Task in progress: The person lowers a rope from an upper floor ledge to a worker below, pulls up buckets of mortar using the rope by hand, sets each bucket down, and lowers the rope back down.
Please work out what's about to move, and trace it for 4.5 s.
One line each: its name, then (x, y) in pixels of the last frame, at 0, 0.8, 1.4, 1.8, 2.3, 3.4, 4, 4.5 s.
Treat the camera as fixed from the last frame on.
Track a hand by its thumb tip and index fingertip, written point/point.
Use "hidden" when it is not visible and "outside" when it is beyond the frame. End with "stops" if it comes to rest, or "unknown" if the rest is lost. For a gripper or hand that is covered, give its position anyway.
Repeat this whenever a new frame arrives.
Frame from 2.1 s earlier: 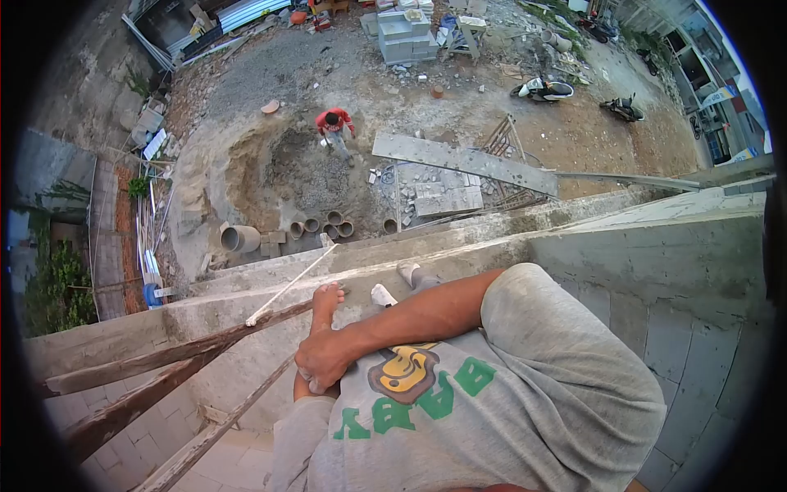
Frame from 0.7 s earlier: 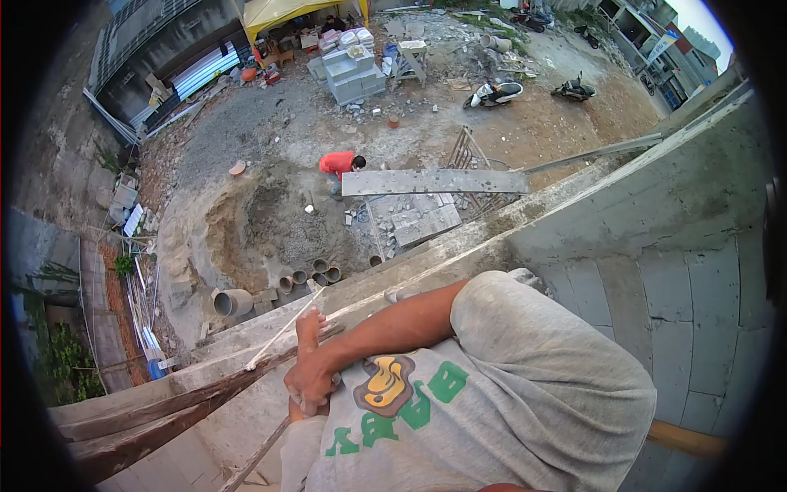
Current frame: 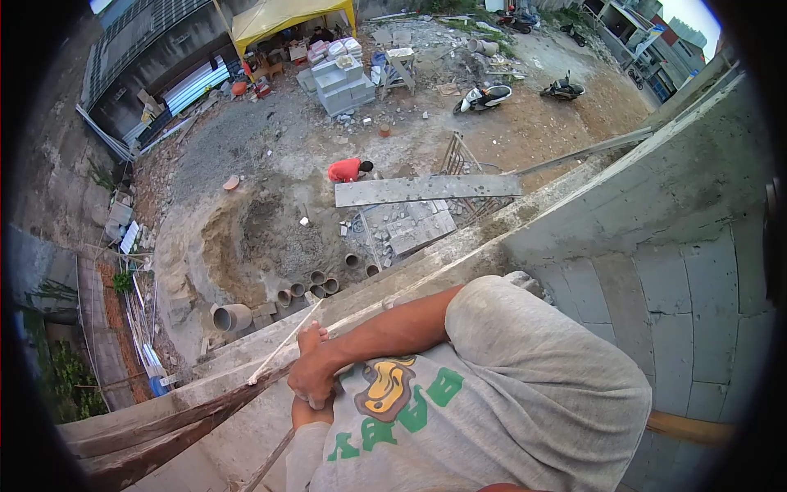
left hand: (330, 362)/(321, 358) (318, 326)/(323, 332) (317, 320)/(322, 325) (315, 320)/(321, 326) (320, 334)/(325, 339) (315, 324)/(323, 332) (310, 338)/(319, 344) (279, 382)/(286, 380)
right hand: (321, 398)/(322, 388) (332, 427)/(337, 419) (331, 422)/(339, 412) (331, 410)/(335, 403) (330, 421)/(343, 409) (329, 423)/(347, 407) (330, 437)/(335, 415) (316, 358)/(320, 354)

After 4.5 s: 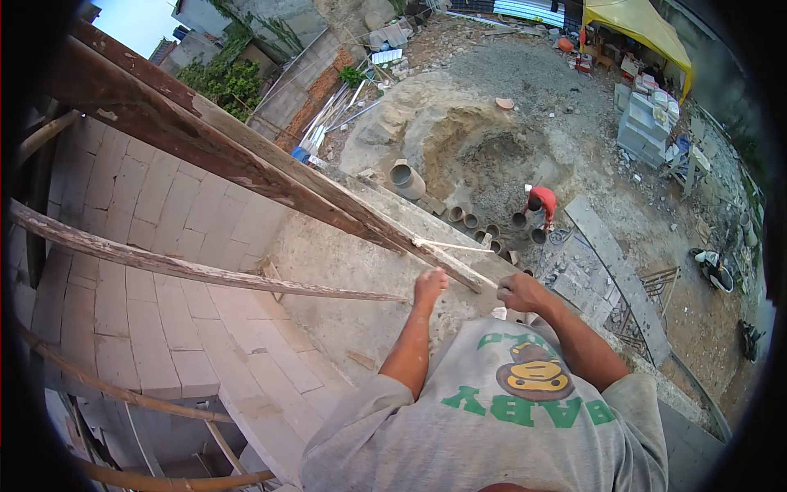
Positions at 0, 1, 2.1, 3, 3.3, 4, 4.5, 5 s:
left hand: (439, 269)/(443, 273) (191, 177)/(249, 140) (191, 169)/(234, 145) (198, 163)/(238, 143) (196, 164)/(236, 144) (200, 164)/(236, 145) (202, 160)/(237, 144) (219, 195)/(226, 195)
right hand: (501, 295)/(504, 295) (560, 319)/(560, 314) (586, 323)/(586, 316) stops

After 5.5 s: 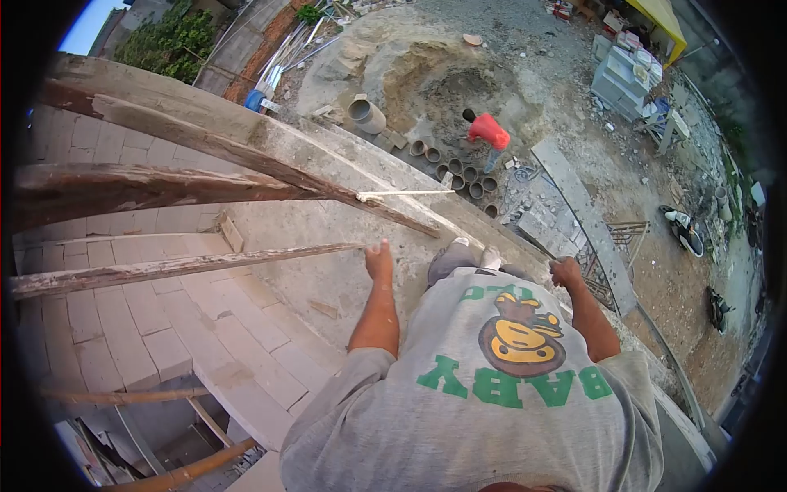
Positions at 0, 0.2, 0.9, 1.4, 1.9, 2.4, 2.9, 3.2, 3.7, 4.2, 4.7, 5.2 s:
left hand: (386, 241)/(374, 247) (369, 203)/(365, 216) (369, 191)/(375, 204) (375, 199)/(379, 210) (375, 191)/(380, 200) stops
right hand: (551, 266)/(553, 274) (542, 272)/(543, 271) (532, 303)/(532, 303) (529, 274)/(531, 280) (524, 278)/(527, 285) (520, 285)/(523, 282) (520, 282)/(522, 283) (519, 282)/(521, 283) (519, 286)/(521, 281) (521, 279)/(521, 282) stops

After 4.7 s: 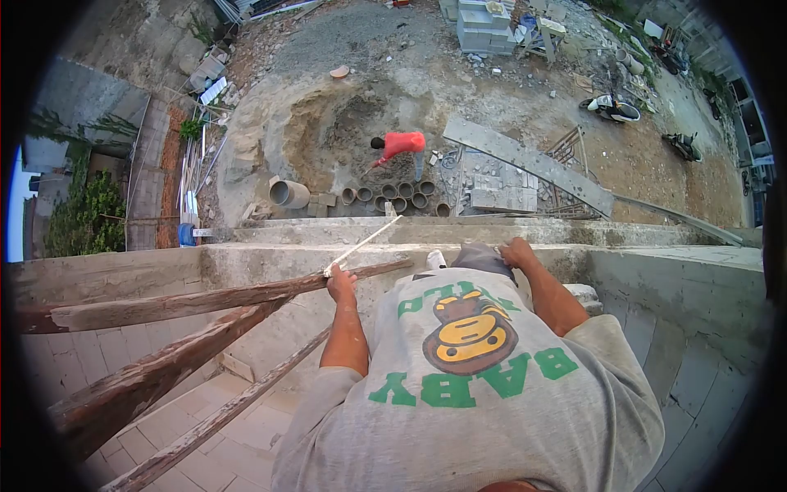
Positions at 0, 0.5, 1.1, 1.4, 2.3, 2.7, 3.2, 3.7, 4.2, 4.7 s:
white rope: (363, 242) (364, 244) (364, 243) (365, 244) (369, 250) (392, 250) (402, 276) (386, 260) (371, 279) (373, 266)
left hand: (333, 264)/(342, 269) (335, 266)/(343, 277) (335, 265)/(344, 273) (336, 265)/(344, 272) (343, 272)/(349, 273) (367, 268)/(375, 265) (413, 302)/(407, 305) (469, 332)/(471, 335) (408, 270)/(408, 273) (462, 255)/(463, 257)
right hand: (500, 249)/(506, 257) (503, 252)/(509, 259) (504, 251)/(509, 259) (503, 254)/(510, 258) (514, 253)/(514, 251) (486, 230)/(490, 228) (407, 280)/(409, 274) (391, 262)/(397, 257) (411, 247)/(415, 242) (432, 231)/(437, 227)

